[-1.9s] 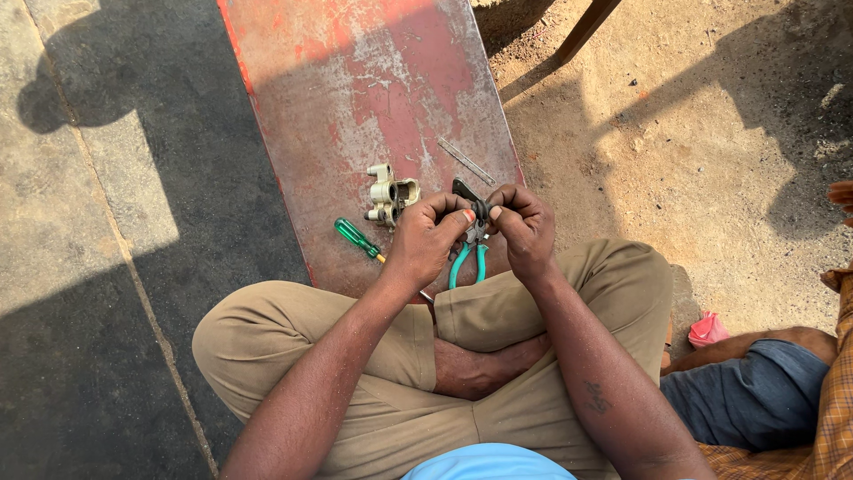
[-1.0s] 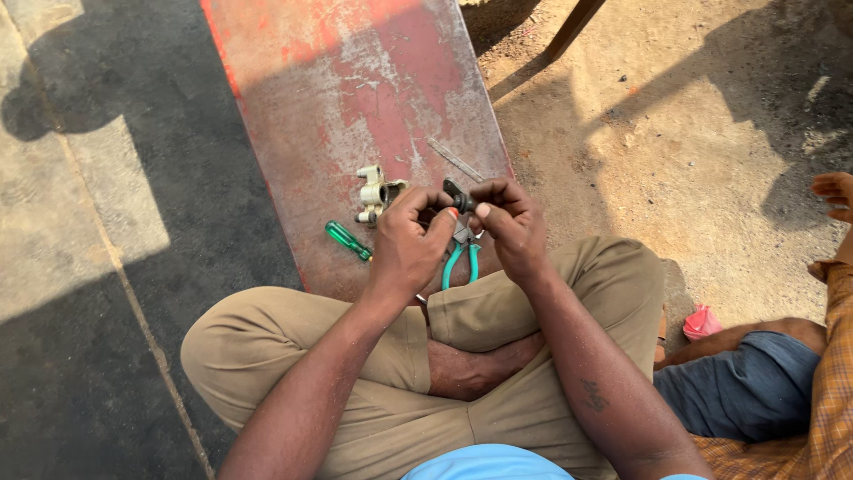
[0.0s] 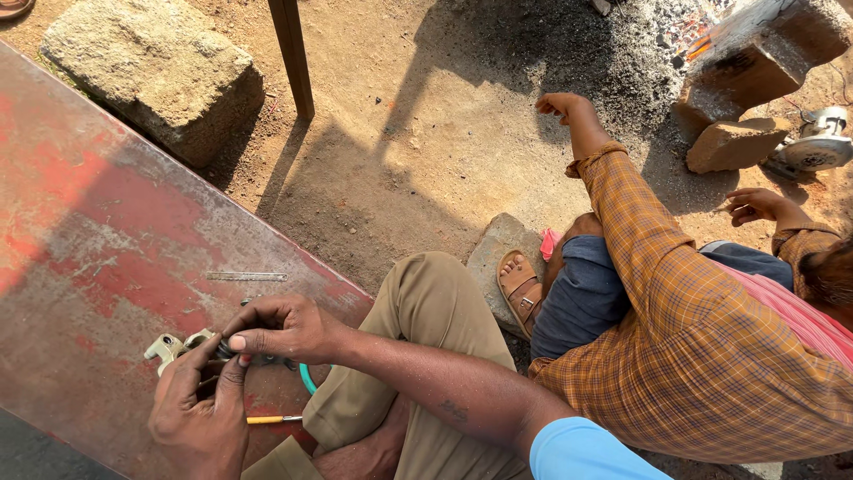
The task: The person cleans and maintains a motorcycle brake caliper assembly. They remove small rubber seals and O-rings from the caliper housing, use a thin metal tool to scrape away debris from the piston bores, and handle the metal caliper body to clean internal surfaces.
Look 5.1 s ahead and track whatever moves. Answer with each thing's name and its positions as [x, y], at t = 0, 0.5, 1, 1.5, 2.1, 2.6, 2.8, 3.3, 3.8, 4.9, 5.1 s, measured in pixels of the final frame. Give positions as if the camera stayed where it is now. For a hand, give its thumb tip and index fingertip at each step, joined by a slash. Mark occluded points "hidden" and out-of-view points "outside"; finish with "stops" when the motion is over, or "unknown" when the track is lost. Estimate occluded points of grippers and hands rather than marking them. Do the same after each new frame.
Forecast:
left hand: [239, 355]/[214, 337] [244, 354]/[219, 334] [242, 359]/[217, 335] [234, 356]/[223, 340] [238, 356]/[215, 343] [239, 357]/[216, 343] [238, 356]/[214, 342] [238, 357]/[215, 344] [237, 357]/[217, 343] [241, 356]/[223, 343] [247, 349]/[230, 329]
right hand: [239, 342]/[230, 340] [242, 339]/[231, 335] [241, 342]/[230, 336] [242, 341]/[230, 339] [240, 341]/[229, 338] [240, 341]/[229, 337] [239, 342]/[229, 338] [241, 342]/[229, 339] [243, 344]/[231, 340] [247, 341]/[239, 341] [256, 330]/[248, 333]

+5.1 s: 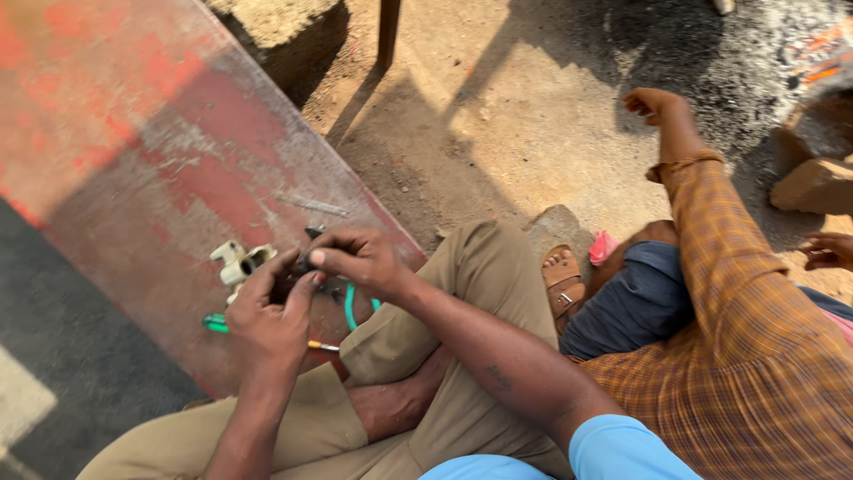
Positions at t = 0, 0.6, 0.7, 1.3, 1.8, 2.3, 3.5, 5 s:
small black rubber boot seal: [303, 265] [327, 262] [327, 263] [326, 268] [333, 271] [330, 268] [330, 267] [339, 256]
left hand: [311, 273]/[298, 251] [318, 278]/[306, 258] [318, 277]/[310, 268] [314, 279]/[316, 277] [319, 277]/[329, 280] [311, 279]/[312, 267] [324, 286]/[315, 264] [305, 266]/[310, 261]
right hand: [319, 257]/[310, 259] [342, 263]/[331, 250] [342, 265]/[332, 250] [339, 277]/[328, 255] [343, 274]/[330, 260] [344, 270]/[333, 252] stops

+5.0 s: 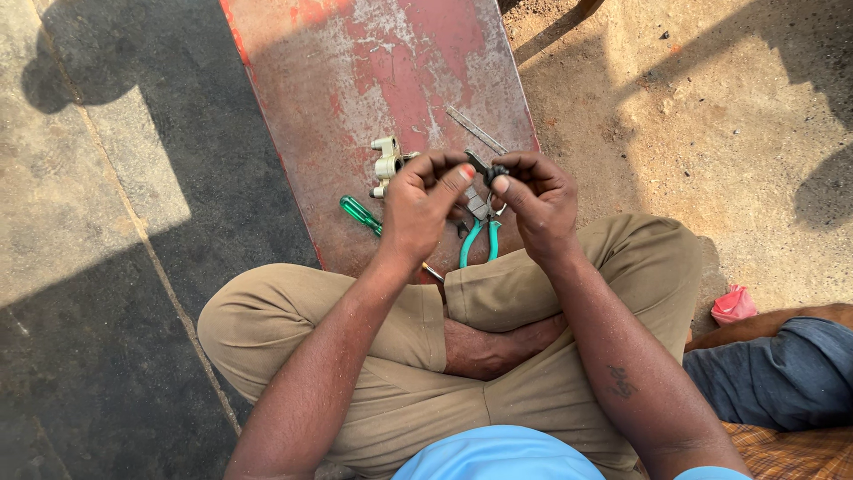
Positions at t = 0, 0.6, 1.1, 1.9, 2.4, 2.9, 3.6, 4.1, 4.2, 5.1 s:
small black rubber boot seal: [496, 175] [498, 148] [505, 82] hidden hidden hidden hidden hidden hidden hidden
metal brake caliper body: [392, 165] [397, 167] [387, 117] outside outside [128, 445] hidden hidden hidden hidden
left hand: [465, 171]/[467, 169] [414, 158]/[369, 117] [415, 115]/[343, 87] outside outside [247, 265]/[188, 33] unknown
right hand: [497, 184]/[496, 167] [512, 153]/[509, 133] [522, 81]/[512, 62] unknown

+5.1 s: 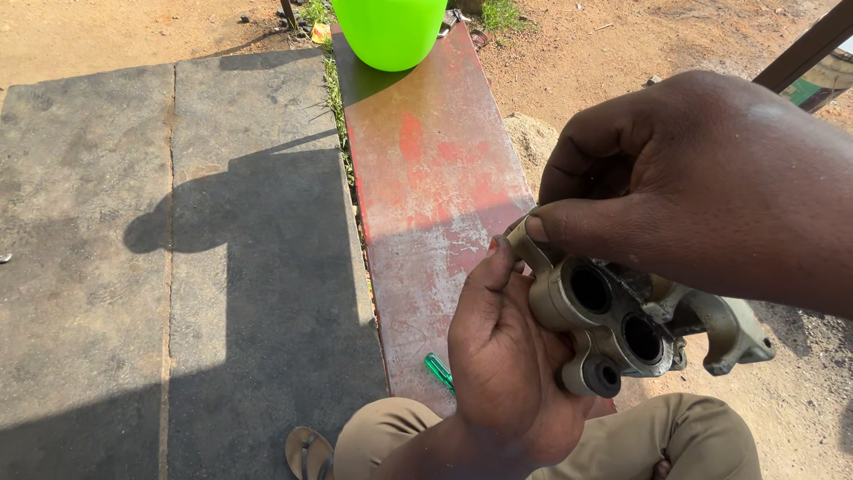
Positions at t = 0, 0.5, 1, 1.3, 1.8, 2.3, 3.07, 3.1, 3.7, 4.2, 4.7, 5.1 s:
small black rubber boot seal: hidden hidden hidden [533, 205] [540, 214] [536, 218] [524, 213] [524, 214] [529, 221] [470, 212] [502, 233] [512, 234]
metal brake caliper body: [626, 313] [621, 311] [620, 306] [615, 303] [613, 297] [613, 296] [607, 292] [607, 293] [624, 289] [585, 277] [590, 304] [511, 273]
green-handled screwdriver: [444, 376] [444, 376] [444, 376] [444, 376] [444, 376] [444, 376] [444, 376] [444, 376] [444, 376] [457, 381] [469, 385] [477, 388]
left hand: [496, 249]/[581, 219] [500, 246]/[596, 229] [500, 243]/[589, 236] [494, 235]/[580, 211] [492, 240]/[574, 208] [494, 231]/[573, 208] [530, 226]/[566, 224] [529, 226]/[565, 222] [512, 228]/[567, 241] [452, 229]/[514, 216] [477, 252]/[532, 219] [462, 249]/[513, 236]
right hand: [554, 230]/[580, 216] [553, 228]/[585, 212] [547, 224]/[592, 216] [531, 229]/[575, 208] [562, 217]/[571, 189] [550, 217]/[559, 194] [553, 203]/[548, 201] [555, 204]/[549, 201] [586, 189]/[577, 181] [724, 317]/[718, 292] [510, 415]/[507, 396] [475, 415]/[482, 403]

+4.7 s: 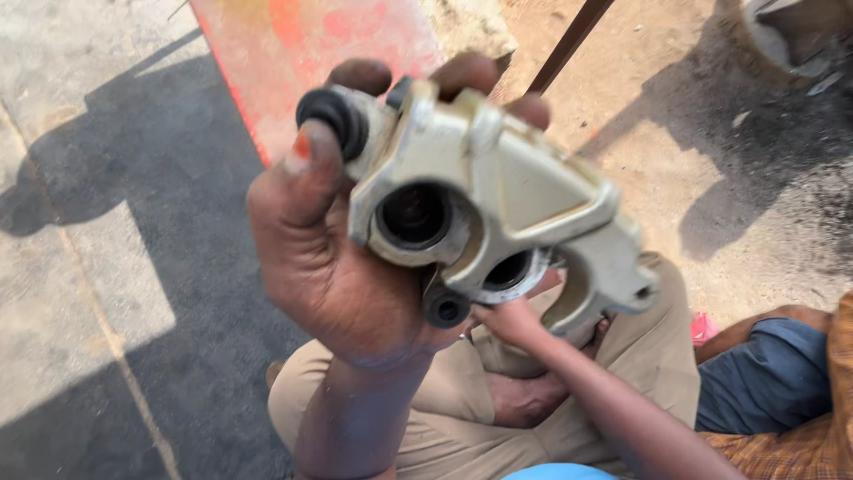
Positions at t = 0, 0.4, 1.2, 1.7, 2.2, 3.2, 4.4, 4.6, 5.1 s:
small black rubber boot seal: [331, 123] [348, 121] [383, 118] [401, 107] [416, 150] [466, 286] [466, 297] [468, 295] [476, 283]
metal brake caliper body: [486, 207] [381, 179] [491, 200] [516, 178] [497, 240] [513, 295] [515, 299] [518, 304] [527, 295]
green-handled screwdriver: [406, 295] [415, 290] [720, 252] [654, 260] [761, 237] [524, 238] [512, 244] [507, 245] [520, 241]
left hand: [300, 164]/[375, 87] [289, 161]/[367, 121] [358, 143]/[424, 71] [389, 118]/[420, 45] [389, 148]/[485, 77] [449, 294]/[544, 204] [459, 306]/[543, 222] [459, 301]/[534, 231] [483, 287]/[541, 228]
right hand: [468, 305]/[463, 286] [436, 310]/[442, 297] [704, 209]/[677, 169] [574, 248]/[622, 163] [751, 213]/[760, 160] [571, 226]/[562, 218] [552, 256]/[549, 228] [550, 245]/[551, 222] [555, 229]/[554, 238]

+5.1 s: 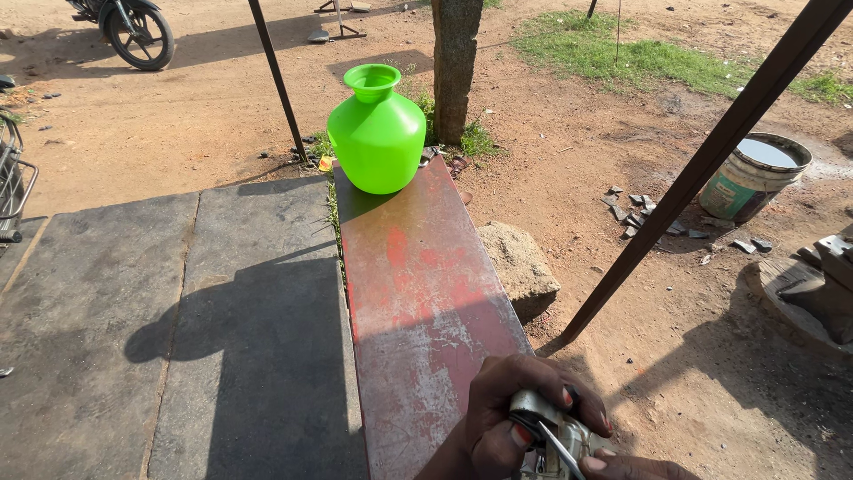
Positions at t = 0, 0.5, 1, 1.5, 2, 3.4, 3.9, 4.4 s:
small black rubber boot seal: [526, 425] [523, 424] [525, 422] [502, 362] [516, 351] [595, 395] [587, 418] [583, 414]
metal brake caliper body: [556, 437] [555, 436] [560, 439] [559, 416] [585, 392] [663, 399] [654, 404] [656, 407]
green-handled screwdriver: [566, 457] [560, 454] [592, 460] [688, 446] [664, 451] [776, 473] outside outside
left hand: [531, 425]/[563, 399] [525, 424]/[560, 395] [526, 423]/[559, 392] [500, 357]/[531, 341] [514, 349]/[537, 333] [592, 376]/[627, 391] [592, 407]/[640, 378] [588, 404]/[641, 379]
right hand: [598, 447]/[600, 460] [598, 466]/[600, 455] [615, 446]/[604, 446] [667, 464]/[653, 426] [592, 432]/[615, 355] [701, 390]/[712, 356] [692, 395]/[696, 357] [701, 405]/[707, 363]

